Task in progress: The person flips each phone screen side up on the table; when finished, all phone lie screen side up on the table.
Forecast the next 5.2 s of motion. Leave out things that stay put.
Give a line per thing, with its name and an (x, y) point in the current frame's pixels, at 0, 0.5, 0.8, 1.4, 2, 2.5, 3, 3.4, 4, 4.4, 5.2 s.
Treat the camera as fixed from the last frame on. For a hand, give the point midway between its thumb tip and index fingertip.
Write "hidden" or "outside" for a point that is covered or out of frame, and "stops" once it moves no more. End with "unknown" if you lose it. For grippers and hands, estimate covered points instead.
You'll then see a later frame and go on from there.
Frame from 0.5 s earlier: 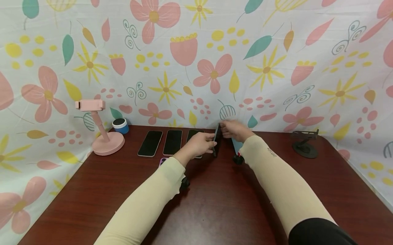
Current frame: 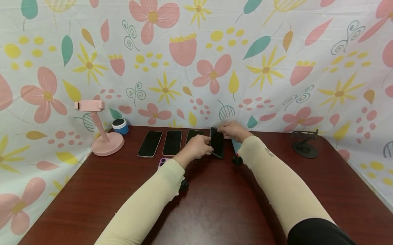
light blue phone: (236, 146) (236, 146) (236, 146) (236, 146) (236, 146) (236, 146) (236, 146) (236, 146) (244, 146) stops
left hand: (218, 143) (219, 145) (218, 147) (219, 154) (221, 150) (237, 150) (245, 153) (245, 157) (246, 161) stops
right hand: (225, 130) (225, 132) (225, 132) (224, 133) (228, 126) (244, 124) (251, 128) (250, 130) stops

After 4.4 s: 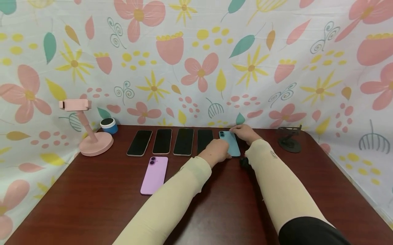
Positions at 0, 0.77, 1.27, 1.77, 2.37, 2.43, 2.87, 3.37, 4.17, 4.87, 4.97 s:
left hand: (234, 158) (233, 158) (233, 158) (238, 154) (236, 152) (236, 151) (236, 139) (234, 139) (227, 145) (230, 154) (229, 154)

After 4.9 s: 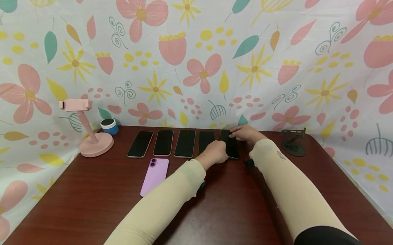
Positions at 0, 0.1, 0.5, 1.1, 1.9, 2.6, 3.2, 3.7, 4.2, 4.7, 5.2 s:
left hand: (232, 156) (231, 156) (231, 157) (219, 142) (174, 148) (160, 178) (159, 190) (158, 191) (159, 189) stops
right hand: (236, 133) (236, 133) (236, 133) (235, 127) (190, 134) (171, 156) stops

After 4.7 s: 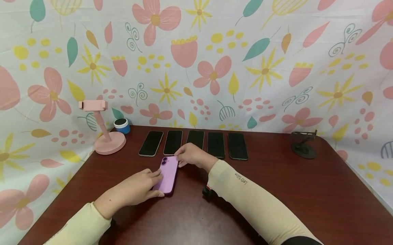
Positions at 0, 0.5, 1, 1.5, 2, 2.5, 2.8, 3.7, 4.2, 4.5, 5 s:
purple phone: (167, 175) (167, 174) (168, 174) (168, 174) (168, 175) (169, 176) (170, 175) (171, 174) (170, 175) (176, 179) (172, 179)
left hand: (170, 186) (171, 186) (174, 185) (175, 182) (175, 179) (176, 175) (177, 173) (171, 173) (167, 181) (169, 182) (173, 188)
right hand: (181, 158) (182, 157) (182, 157) (181, 156) (180, 154) (180, 153) (179, 151) (181, 150) (180, 157) (179, 160) (180, 161)

